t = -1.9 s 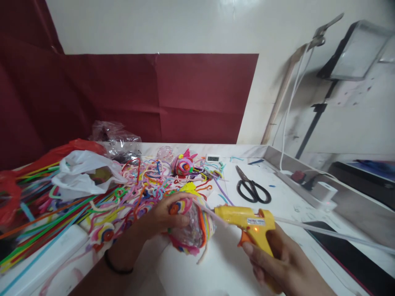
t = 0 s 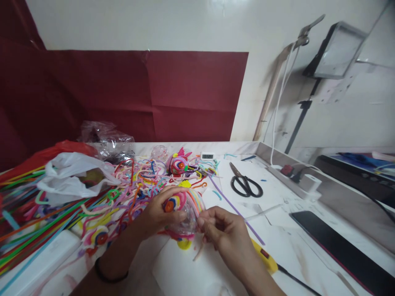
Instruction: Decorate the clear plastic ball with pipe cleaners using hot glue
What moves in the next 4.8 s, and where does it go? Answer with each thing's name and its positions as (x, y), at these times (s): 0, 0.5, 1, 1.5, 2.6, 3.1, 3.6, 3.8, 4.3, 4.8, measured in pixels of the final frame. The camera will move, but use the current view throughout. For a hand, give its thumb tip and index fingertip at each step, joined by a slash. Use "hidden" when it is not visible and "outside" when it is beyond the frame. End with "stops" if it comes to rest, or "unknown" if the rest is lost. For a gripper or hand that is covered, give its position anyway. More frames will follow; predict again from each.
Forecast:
clear plastic ball decorated with pipe cleaners: (182, 213) (181, 211) (181, 210) (182, 208) (180, 202) (181, 201) (184, 202) stops
left hand: (186, 213)/(188, 191) (183, 209)/(186, 188) (181, 207)/(183, 186) (178, 204)/(179, 182) (171, 196)/(174, 178) (169, 193)/(172, 177) (173, 195)/(176, 178) (176, 199)/(180, 179) (178, 204)/(180, 177) (187, 225)/(181, 182)
right hand: (195, 217)/(198, 225) (194, 216)/(195, 220) (204, 220)/(191, 218) (201, 218)/(192, 216) (188, 206)/(195, 185) (184, 205)/(188, 178) (189, 208)/(193, 182) (191, 210)/(194, 183) (188, 209)/(193, 184) (186, 206)/(192, 184)

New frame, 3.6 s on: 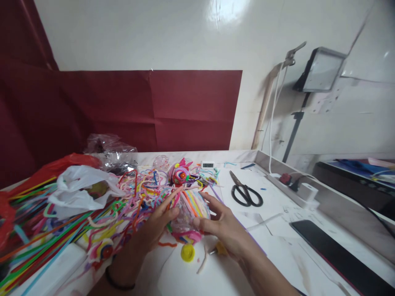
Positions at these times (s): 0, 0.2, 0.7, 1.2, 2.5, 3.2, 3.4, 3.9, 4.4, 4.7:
clear plastic ball decorated with pipe cleaners: (188, 214) (189, 216) (188, 215) (188, 216) (188, 218) (187, 219) (187, 219) (187, 220) stops
left hand: (177, 206)/(180, 189) (180, 210)/(183, 190) (183, 216)/(183, 188) (191, 236)/(184, 194) (189, 229)/(188, 197) (188, 222)/(188, 198) (188, 221)/(188, 198) (189, 218)/(188, 196) (187, 212)/(187, 200) (188, 211)/(192, 201)
right hand: (193, 220)/(196, 193) (195, 221)/(197, 194) (192, 221)/(195, 195) (191, 218)/(195, 195) (191, 217)/(194, 198) (187, 216)/(193, 199) (188, 215)/(192, 200) (190, 211)/(192, 204) (189, 208)/(197, 204) (189, 208)/(193, 209)

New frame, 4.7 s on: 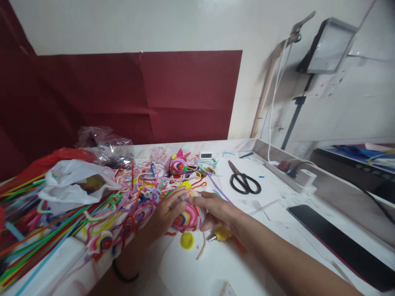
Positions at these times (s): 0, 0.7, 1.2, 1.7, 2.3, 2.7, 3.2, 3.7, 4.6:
yellow hot glue gun: (224, 234) (224, 234) (224, 234) (224, 234) (224, 234) (224, 234) (224, 234) (224, 234) (240, 226)
left hand: (185, 202)/(190, 192) (183, 201)/(190, 194) (191, 212)/(188, 192) (190, 217)/(189, 193) (195, 222)/(188, 193) (190, 219)/(188, 193) stops
right hand: (186, 199)/(191, 199) (186, 199)/(191, 201) (188, 198)/(191, 200) (187, 199)/(190, 199) (187, 199)/(190, 199) (185, 197)/(193, 196) (188, 196)/(196, 196) (229, 209)/(220, 203) (244, 231)/(255, 240)

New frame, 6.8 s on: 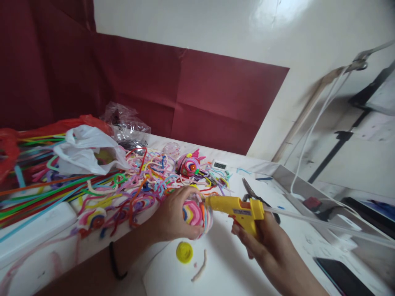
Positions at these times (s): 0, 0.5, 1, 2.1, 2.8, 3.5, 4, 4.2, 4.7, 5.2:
yellow hot glue gun: (242, 210) (241, 210) (241, 209) (245, 219) (244, 217) (246, 221) (244, 218) (245, 219) (246, 220) (244, 217)
right hand: (235, 221)/(236, 217) (236, 220)/(237, 221) (236, 221)/(238, 222) (241, 234)/(241, 231) (240, 231)/(240, 227) (240, 236)/(240, 226) (238, 231)/(240, 227) (238, 233)/(241, 232) (239, 235)/(240, 234) (238, 228)/(238, 224)

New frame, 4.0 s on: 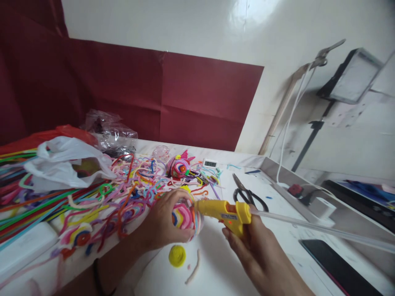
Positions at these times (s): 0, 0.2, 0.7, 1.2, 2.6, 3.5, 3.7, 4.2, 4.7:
yellow hot glue gun: (230, 215) (231, 215) (232, 217) (230, 213) (232, 219) (244, 218) (252, 220) (249, 243) (240, 249)
right hand: (226, 228)/(228, 223) (227, 229)/(229, 229) (227, 232)/(230, 230) (225, 225)/(227, 221) (227, 233)/(227, 223) (234, 226)/(234, 236) (246, 229)/(244, 240) (246, 251)/(245, 247) (216, 235)/(194, 213)

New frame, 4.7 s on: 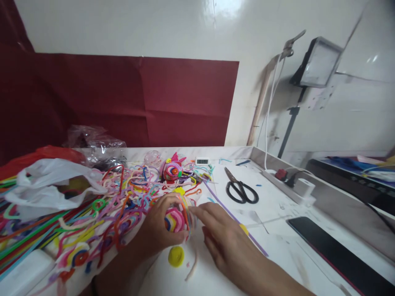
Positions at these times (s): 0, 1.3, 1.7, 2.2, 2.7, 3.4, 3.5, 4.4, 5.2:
short peach pipe cleaner piece: (194, 265) (194, 265) (194, 265) (194, 265) (187, 268) (195, 226) (196, 225) (216, 275) (199, 213)
right hand: (207, 232)/(185, 215) (196, 213)/(177, 210) (197, 214)/(177, 211) (208, 220)/(193, 222) (190, 267)/(195, 272) (196, 239)/(192, 237) (198, 236)/(197, 241) (218, 284)/(216, 290) (202, 216)/(202, 226)

